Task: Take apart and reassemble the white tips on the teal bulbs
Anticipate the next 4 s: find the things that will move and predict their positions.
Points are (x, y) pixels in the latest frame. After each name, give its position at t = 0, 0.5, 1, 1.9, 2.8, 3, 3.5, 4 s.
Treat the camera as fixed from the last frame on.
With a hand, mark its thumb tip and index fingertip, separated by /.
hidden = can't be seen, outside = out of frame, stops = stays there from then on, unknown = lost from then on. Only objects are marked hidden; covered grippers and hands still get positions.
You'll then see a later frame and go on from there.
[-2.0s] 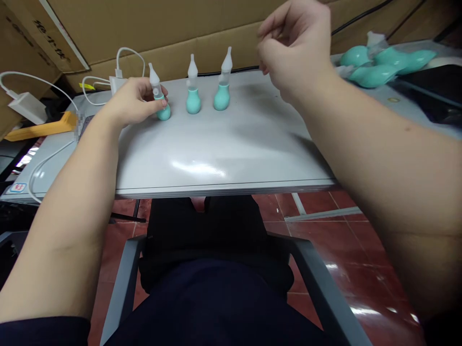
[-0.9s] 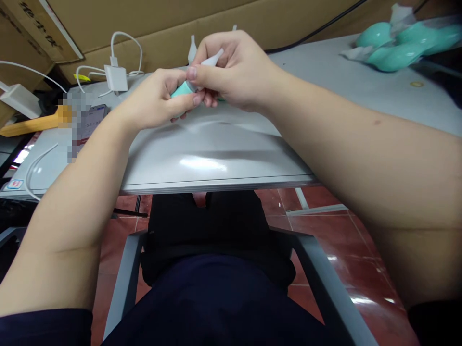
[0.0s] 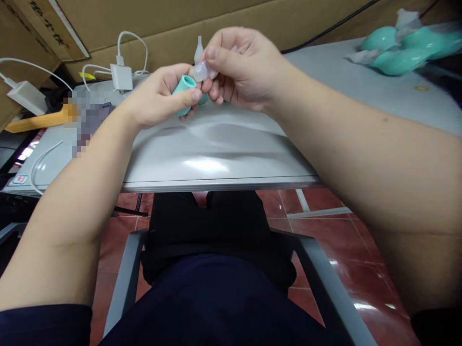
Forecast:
teal bulb: (183, 94) (184, 98) (178, 101) (178, 109) stops
white nozzle tip: (220, 60) (225, 53) (215, 68) (201, 79) (178, 134) stops
clear plastic connector: (202, 72) (204, 74) (196, 87) (186, 91) (172, 87) (174, 96) (181, 94) (183, 96)
left hand: (213, 101)/(200, 98) (197, 100)/(196, 93) (190, 101)/(186, 93) (207, 103)/(192, 100) (195, 83)/(175, 74) (196, 87)/(177, 87) (195, 83)/(181, 87) (199, 92)/(182, 91)
right hand: (191, 48)/(208, 62) (194, 44)/(208, 62) (185, 68)/(202, 69) (175, 91)/(195, 78) (179, 143)/(180, 139) (177, 143)/(179, 135) (170, 101)/(184, 84) (175, 84)/(190, 87)

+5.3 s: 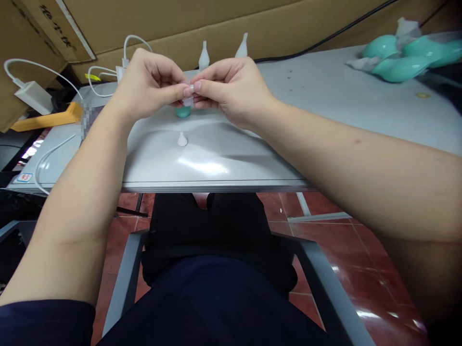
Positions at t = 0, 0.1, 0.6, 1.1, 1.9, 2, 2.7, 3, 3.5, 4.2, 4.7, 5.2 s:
clear plastic connector: (188, 97) (189, 97) (189, 91) (189, 94) (189, 96) (189, 97) (189, 100) (190, 100) (190, 102) (188, 110) (187, 109) (185, 112)
small translucent valve cap: hidden hidden (192, 82) (193, 84) (194, 84) (193, 86) (193, 90) (194, 92) (196, 92) (194, 101) (192, 98) (196, 105)
left hand: (203, 97)/(189, 91) (204, 97)/(189, 92) (204, 88)/(188, 87) (205, 92)/(189, 90) (205, 90)/(188, 91) (206, 92)/(189, 91) (206, 97)/(189, 93) (210, 99)/(191, 96) (207, 103)/(191, 99) (207, 110)/(191, 108) (203, 108)/(191, 107) (192, 114)/(187, 111)
right hand: (184, 88)/(191, 84) (183, 87)/(192, 84) (182, 81)/(195, 79) (181, 82)/(196, 80) (182, 88)/(199, 91) (182, 88)/(199, 91) (185, 93)/(197, 91) (184, 98)/(197, 95) (182, 97)/(198, 92) (188, 108)/(196, 99) (188, 101)/(194, 100) (200, 109)/(199, 108)

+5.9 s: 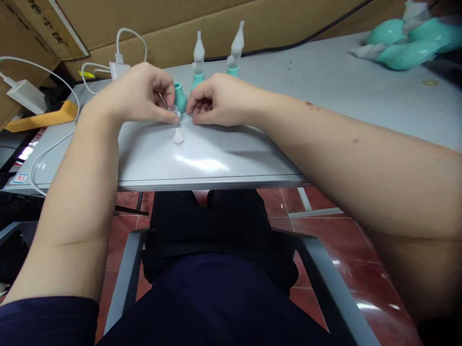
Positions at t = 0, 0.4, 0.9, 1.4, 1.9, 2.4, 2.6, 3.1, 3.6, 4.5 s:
white nozzle tip: (178, 136) (178, 136) (178, 136) (178, 136) (189, 91) (188, 89) (187, 82) (187, 77) (188, 74) (187, 72)
left hand: (185, 121)/(169, 110) (186, 113)/(170, 105) (178, 109)/(175, 104) (175, 80)/(170, 84) (195, 69)/(185, 71) (199, 105)/(193, 89) (203, 95)/(189, 87) (207, 87)/(187, 86) (201, 87)/(184, 82) (203, 89)/(182, 80)
right hand: (198, 117)/(189, 118) (197, 116)/(190, 118) (188, 122)/(188, 124) (179, 126)/(179, 122) (182, 101)/(189, 95) (171, 76)/(189, 100) (174, 77)/(191, 85) (187, 77)/(198, 75) (186, 72)/(195, 75) (184, 64)/(193, 66)

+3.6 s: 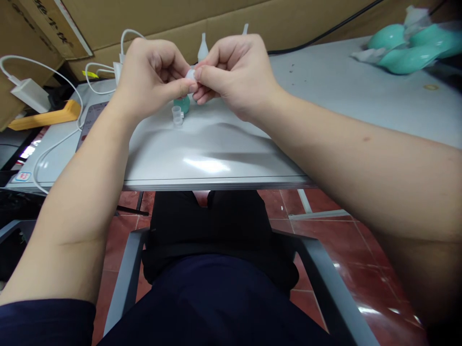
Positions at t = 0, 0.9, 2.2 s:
white nozzle tip: (191, 76) (190, 74) (174, 118)
left hand: (204, 88)/(188, 83) (206, 91)/(186, 81) (176, 132)/(173, 120)
right hand: (189, 73)/(199, 76) (188, 66)/(197, 67) (196, 132)/(191, 133)

